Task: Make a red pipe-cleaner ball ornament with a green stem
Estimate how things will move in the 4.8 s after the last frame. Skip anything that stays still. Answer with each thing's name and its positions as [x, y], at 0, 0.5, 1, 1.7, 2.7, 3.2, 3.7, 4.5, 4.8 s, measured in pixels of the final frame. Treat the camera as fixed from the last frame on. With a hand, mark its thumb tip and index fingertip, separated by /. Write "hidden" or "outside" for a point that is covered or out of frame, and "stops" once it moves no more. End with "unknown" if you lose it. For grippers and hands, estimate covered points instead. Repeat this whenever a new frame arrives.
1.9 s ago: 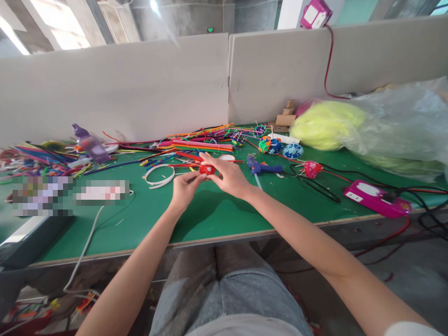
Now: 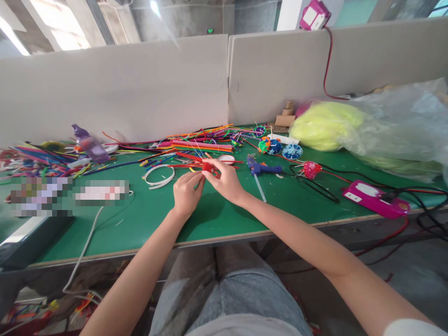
right hand: [204, 171]/[201, 162] [204, 171]/[204, 151] [207, 175]/[194, 165] [206, 175]/[193, 163] [206, 174]/[201, 161] [207, 173]/[200, 158] [208, 171]/[201, 153] [212, 162]/[209, 161] [211, 164]/[209, 163]

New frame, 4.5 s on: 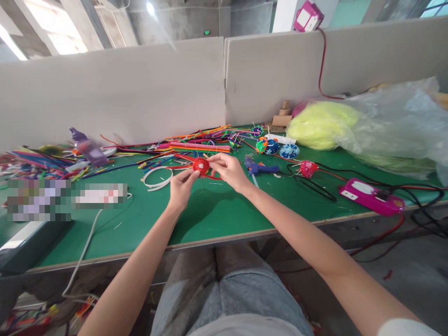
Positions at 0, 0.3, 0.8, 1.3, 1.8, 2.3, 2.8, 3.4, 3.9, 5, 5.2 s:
left hand: [199, 171]/[202, 175] [200, 171]/[202, 175] [204, 175]/[207, 177] [205, 176]/[208, 178] [204, 174]/[207, 178] [199, 171]/[199, 176] [198, 171]/[196, 178] [199, 171]/[198, 178] [204, 174]/[202, 176] [207, 178]/[206, 177] [208, 178]/[206, 177]
right hand: [209, 164]/[207, 162] [209, 165]/[207, 164] [210, 175]/[198, 161] [210, 175]/[198, 163] [211, 172]/[201, 160] [206, 177]/[212, 182] [206, 176]/[210, 182] [207, 171]/[212, 165] [210, 171]/[207, 166] [209, 169]/[211, 170] [210, 168]/[211, 170]

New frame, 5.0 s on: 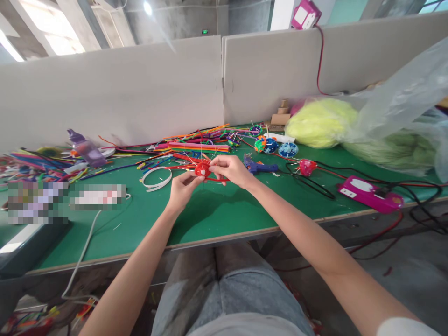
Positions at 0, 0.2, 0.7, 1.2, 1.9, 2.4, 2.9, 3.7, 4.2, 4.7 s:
right hand: [208, 168]/[210, 170] [208, 168]/[209, 169] [208, 174]/[207, 171] [207, 177]/[207, 174] [204, 178]/[206, 175] [203, 176]/[206, 174] [203, 176]/[206, 174] [202, 174]/[203, 172] [203, 175]/[203, 175] [201, 177]/[203, 178]

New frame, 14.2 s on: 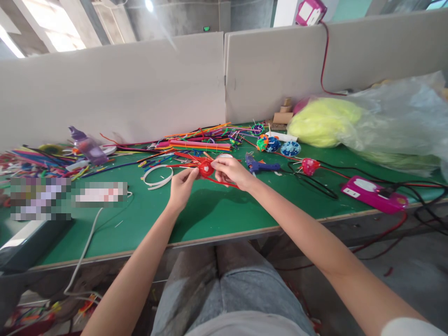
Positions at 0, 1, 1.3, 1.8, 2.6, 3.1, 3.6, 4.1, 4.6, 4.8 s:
red pipe-cleaner ball with wire spokes: [205, 168] [198, 165] [196, 163] [192, 162] stops
left hand: [200, 169]/[203, 174] [191, 164]/[195, 169] [195, 166]/[195, 170] [190, 165]/[190, 170] [189, 164]/[189, 170] [194, 167]/[191, 172] [193, 166]/[194, 170] [193, 166]/[192, 169] [184, 160]/[190, 166] [191, 165]/[191, 166]
right hand: [211, 164]/[213, 172] [205, 172]/[209, 166] [207, 168]/[207, 163] [209, 165]/[215, 157] [208, 165]/[213, 170] [212, 158]/[218, 170] [205, 171]/[210, 176] [207, 169]/[211, 175] [206, 177]/[209, 186] [205, 177]/[209, 186]

